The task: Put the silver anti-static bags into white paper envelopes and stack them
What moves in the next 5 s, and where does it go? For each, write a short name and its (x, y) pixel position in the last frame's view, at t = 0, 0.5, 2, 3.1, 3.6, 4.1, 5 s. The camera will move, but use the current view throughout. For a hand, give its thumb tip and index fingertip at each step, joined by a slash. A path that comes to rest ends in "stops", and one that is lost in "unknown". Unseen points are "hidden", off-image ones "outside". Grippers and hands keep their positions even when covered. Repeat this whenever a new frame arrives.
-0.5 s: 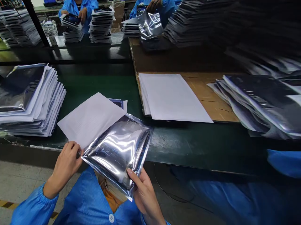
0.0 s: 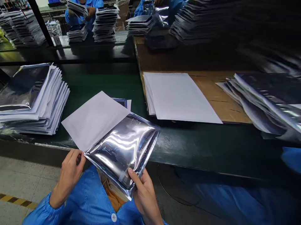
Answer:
silver anti-static bag: (123, 152) (123, 149) outside (108, 216) hidden hidden hidden
white paper envelope: (95, 120) (94, 126) (112, 190) (110, 189) (105, 195) (149, 113) (182, 96)
silver anti-static bag: (121, 103) (121, 103) (121, 103) (121, 103) (121, 103) (121, 103) (104, 123)
left hand: (84, 155)/(86, 158) (87, 170)/(87, 174) (87, 188)/(91, 191) (89, 206)/(86, 209) (78, 206)/(81, 206) (69, 161)/(74, 140) (89, 131)/(85, 132)
right hand: (131, 167)/(130, 159) (119, 169)/(120, 159) (146, 212)/(144, 207) (139, 223)/(136, 212) (131, 209)/(130, 186) (200, 137)/(195, 127) (125, 137)/(129, 127)

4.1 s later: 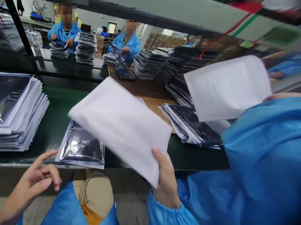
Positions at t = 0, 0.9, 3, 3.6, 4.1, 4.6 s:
white paper envelope: (121, 128) (141, 117) stops
silver anti-static bag: (82, 144) (86, 136) hidden hidden (104, 174) (101, 169)
white paper envelope: (107, 135) (107, 135) (74, 127) (77, 131) (71, 136) (69, 139)
left hand: (48, 179)/(53, 155) (70, 145)/(66, 146) (65, 135)/(59, 136) (79, 144)/(79, 144) (68, 161)/(78, 152) (57, 177)/(54, 183)
right hand: (151, 145)/(149, 138) (104, 149)/(107, 140) unknown

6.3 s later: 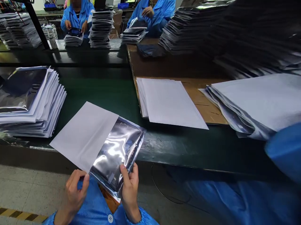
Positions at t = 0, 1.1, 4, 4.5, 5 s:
white paper envelope: (86, 136) (109, 170) (168, 103) (166, 102) (166, 102)
stack of silver bags and white envelopes: (28, 99) (28, 99) (28, 99) outside outside
silver anti-static bag: (22, 89) (22, 89) (22, 89) outside outside
left hand: (85, 174)/(86, 179) (87, 177)/(88, 171) unknown

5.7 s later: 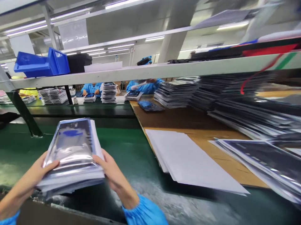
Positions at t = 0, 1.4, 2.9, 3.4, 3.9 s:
stack of silver bags and white envelopes: (71, 156) (122, 180) (130, 205) stops
silver anti-static bag: (72, 144) (118, 166) hidden hidden outside
white paper envelope: hidden hidden (117, 132) (132, 161) (130, 164)
left hand: (62, 157)/(60, 151) (113, 175)/(109, 173) (120, 165)/(124, 158) (119, 181)/(130, 171) (110, 195)/(123, 181)
right hand: (92, 156)/(92, 151) (148, 190)/(143, 177) unknown

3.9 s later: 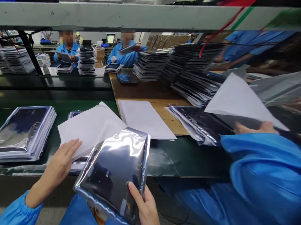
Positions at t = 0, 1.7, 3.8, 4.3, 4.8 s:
silver anti-static bag: (117, 175) (110, 199) hidden hidden hidden
white paper envelope: (89, 129) (83, 154) hidden (114, 222) (130, 172)
left hand: (68, 158)/(81, 144) (60, 178)/(60, 172) unknown

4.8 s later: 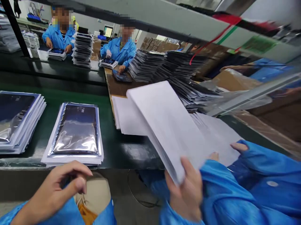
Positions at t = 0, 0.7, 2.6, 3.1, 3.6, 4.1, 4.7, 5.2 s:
white paper envelope: (118, 165) (139, 117) stops
silver anti-static bag: (76, 130) (76, 130) hidden hidden (98, 161) (98, 161) (104, 167) (87, 211)
white paper envelope: (71, 161) (71, 161) (74, 119) (75, 127) (69, 131) (71, 131) (78, 141) (77, 161)
left hand: (86, 183)/(89, 179) (50, 144)/(50, 146) (76, 140)/(79, 134) (52, 162)/(79, 146) (53, 171)/(55, 175) (53, 173)/(55, 174) (40, 189)/(51, 179) (43, 189)/(46, 179)

